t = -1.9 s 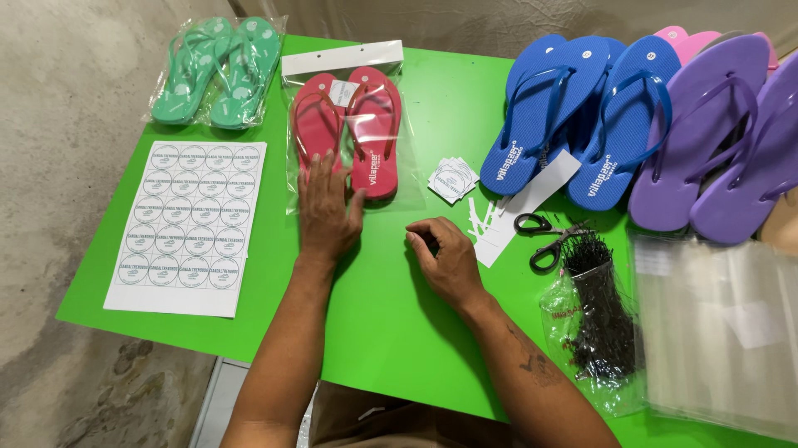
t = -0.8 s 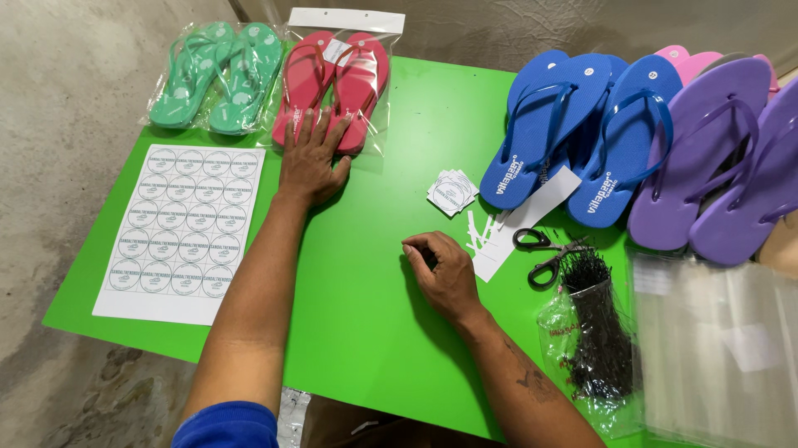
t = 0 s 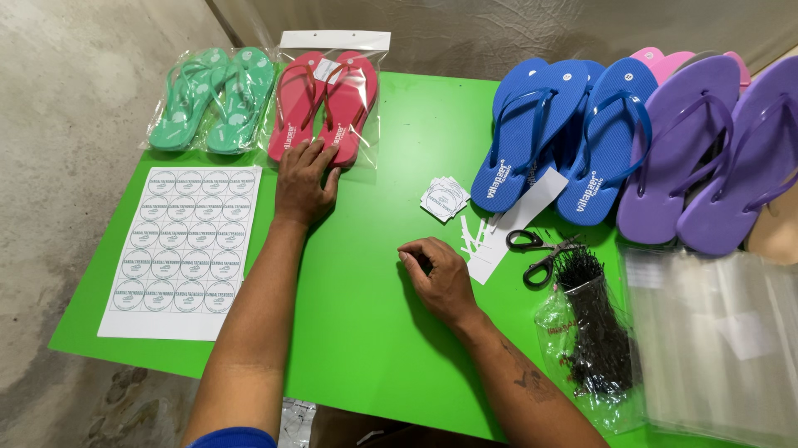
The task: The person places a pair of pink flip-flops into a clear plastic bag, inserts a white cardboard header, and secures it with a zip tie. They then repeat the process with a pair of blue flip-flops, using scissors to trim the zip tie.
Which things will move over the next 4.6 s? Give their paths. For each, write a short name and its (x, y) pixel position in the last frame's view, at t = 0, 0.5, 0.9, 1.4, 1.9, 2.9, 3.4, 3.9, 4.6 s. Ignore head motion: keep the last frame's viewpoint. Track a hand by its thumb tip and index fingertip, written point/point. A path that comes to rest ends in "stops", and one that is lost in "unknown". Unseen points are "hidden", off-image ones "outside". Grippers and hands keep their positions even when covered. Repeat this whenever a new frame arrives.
pair of blue flip-flops: (571, 138) (571, 138) (571, 138) (571, 138) (571, 138) (571, 138) (571, 138) (562, 139) (717, 163)
left hand: (337, 171)/(335, 145) (351, 178)/(329, 145) (413, 294)/(400, 254) (424, 313)/(418, 275) (416, 227)/(418, 221) (407, 204)/(415, 202) (409, 204)/(417, 202) stops
right hand: (402, 255)/(404, 251) (406, 255)/(408, 251) (411, 256)/(413, 251) (413, 255)/(418, 251) (438, 236)/(435, 241) (440, 229)/(426, 234) (526, 133)/(592, 118) (545, 143)/(565, 128) (717, 190)/(737, 146)

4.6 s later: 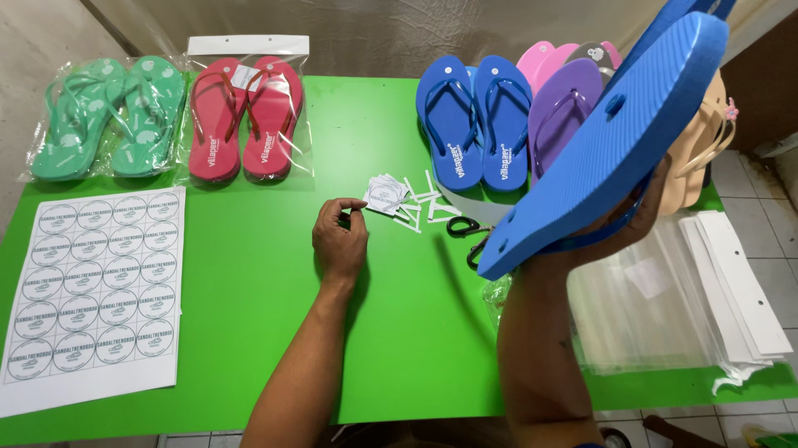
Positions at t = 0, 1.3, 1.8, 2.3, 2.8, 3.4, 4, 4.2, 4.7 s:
pair of blue flip-flops: (611, 139) (568, 162) (559, 166) (563, 163) (562, 163) (577, 167) (635, 231) (574, 173) (381, 307)
stack of small cut labels: (385, 194) (386, 201) (386, 214) (385, 214) (329, 208) (323, 202) stops
long white paper strip: (476, 209) (476, 209) (476, 209) (476, 209) (476, 209) (491, 248) (524, 260) (515, 265) (515, 265)
left hand: (354, 208)/(361, 205) (377, 213)/(386, 177) (383, 224)/(386, 193) (384, 219)/(384, 199) (322, 187)/(339, 168) (485, 260)/(478, 237) (474, 237)/(469, 216) (426, 242)/(428, 216) (353, 298)/(316, 259)
right hand: (614, 163)/(624, 123) (588, 141)/(584, 125) (582, 139)/(580, 128) (586, 140)/(586, 129) (586, 138)/(583, 131) (612, 132)/(606, 121) (596, 167)/(597, 149) (585, 157)/(586, 135) (373, 309)/(386, 248)

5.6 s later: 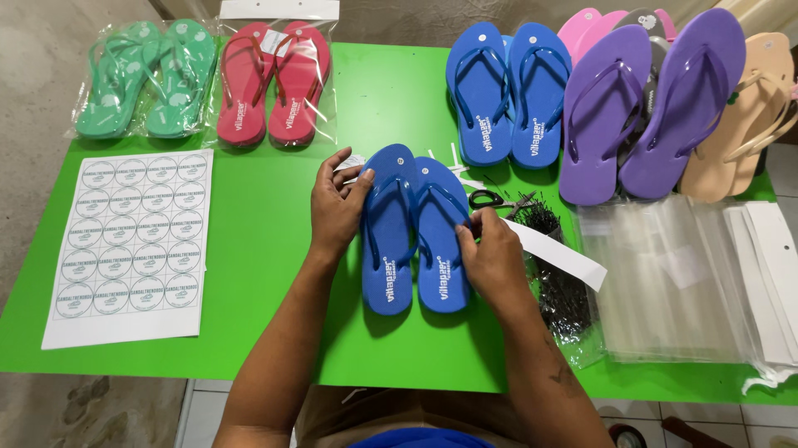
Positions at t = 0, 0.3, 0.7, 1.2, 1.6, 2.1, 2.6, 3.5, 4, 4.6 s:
long white paper strip: (549, 250) (549, 250) (549, 250) (549, 250) (549, 250) (549, 250) (549, 250) (531, 240) (515, 237) (516, 239)
left hand: (368, 174)/(349, 152) (367, 181)/(352, 164) (352, 173)/(355, 172) (352, 173)/(350, 170) (388, 198)/(378, 202) (398, 207)/(388, 217) (396, 208)/(385, 217) (429, 236)/(399, 260) (373, 201)/(369, 185) (376, 197)/(370, 190)
right hand: (459, 226)/(472, 225) (449, 219)/(461, 219) (449, 217)/(458, 217) (450, 214)/(459, 215) (453, 214)/(458, 216) (459, 217)/(465, 220) (463, 216)/(469, 217) (510, 234)/(531, 218) (521, 256)/(537, 247) (506, 246)/(533, 222)

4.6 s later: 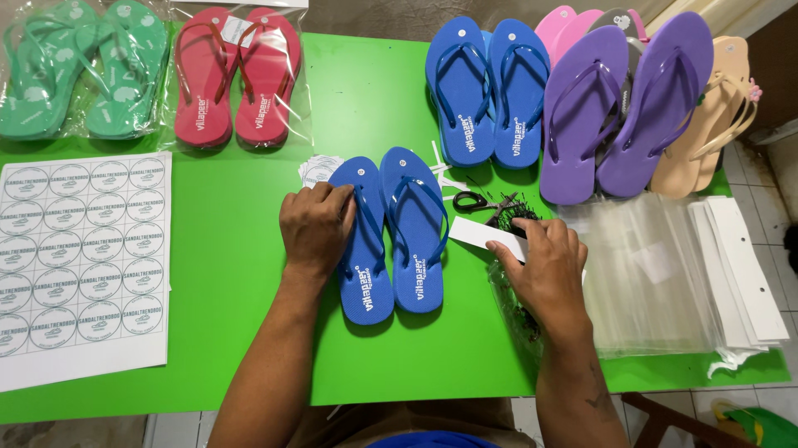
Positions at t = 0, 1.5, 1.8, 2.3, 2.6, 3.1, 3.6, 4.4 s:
long white paper strip: (501, 241) (452, 195) stops
thin black zip tie: hidden hidden hidden hidden hidden hidden (527, 139) (463, 204)
left hand: (354, 197)/(348, 190) (353, 194)/(350, 176) (458, 289)/(479, 276) (563, 358)/(568, 290) (557, 359)/(558, 289) (553, 355)/(552, 289) (550, 346)/(556, 286) (445, 209)/(447, 191)
right hand: (490, 247)/(516, 222) (496, 280)/(495, 270) (550, 313)/(543, 304) (559, 220)/(557, 217) (495, 185)/(498, 179) (472, 179)/(484, 181) (527, 107)/(532, 112) (504, 194)/(502, 191)

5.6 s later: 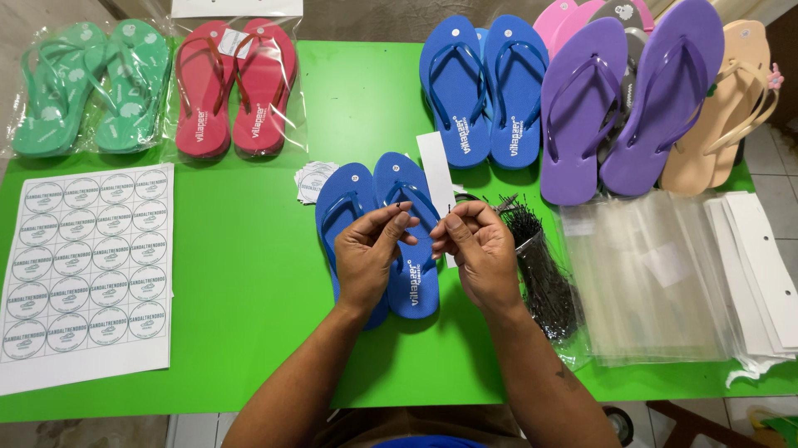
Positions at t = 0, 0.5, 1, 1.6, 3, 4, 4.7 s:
thin black zip tie: (425, 217) (423, 217) (417, 215) (408, 216) (419, 218) (379, 213) (380, 226)
left hand: (403, 217)/(408, 205) (396, 215)/(405, 211) (382, 208)/(391, 210) (378, 204)/(382, 203) (361, 241)/(359, 220) (365, 211)/(357, 208) (356, 269)/(346, 249)
right hand: (454, 220)/(449, 215) (452, 221)/(451, 217) (453, 223)/(449, 220) (438, 228)/(435, 230) (439, 210)/(439, 212) (392, 220)/(398, 216) (389, 216)/(395, 215)

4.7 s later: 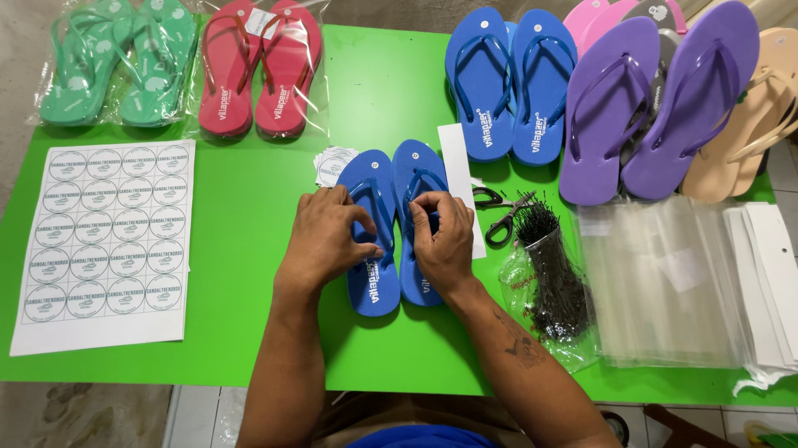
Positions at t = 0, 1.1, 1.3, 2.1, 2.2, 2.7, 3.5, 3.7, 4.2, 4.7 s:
thin black zip tie: (401, 217) (406, 199) stops
left hand: (376, 257)/(367, 237) (395, 196)/(394, 190) (395, 197)/(396, 190) (397, 198)/(398, 194) (397, 198)/(397, 194) (399, 199)/(399, 196) (403, 201)/(405, 197) (404, 200)/(405, 195) (403, 202)/(403, 202) (400, 199)/(398, 198)

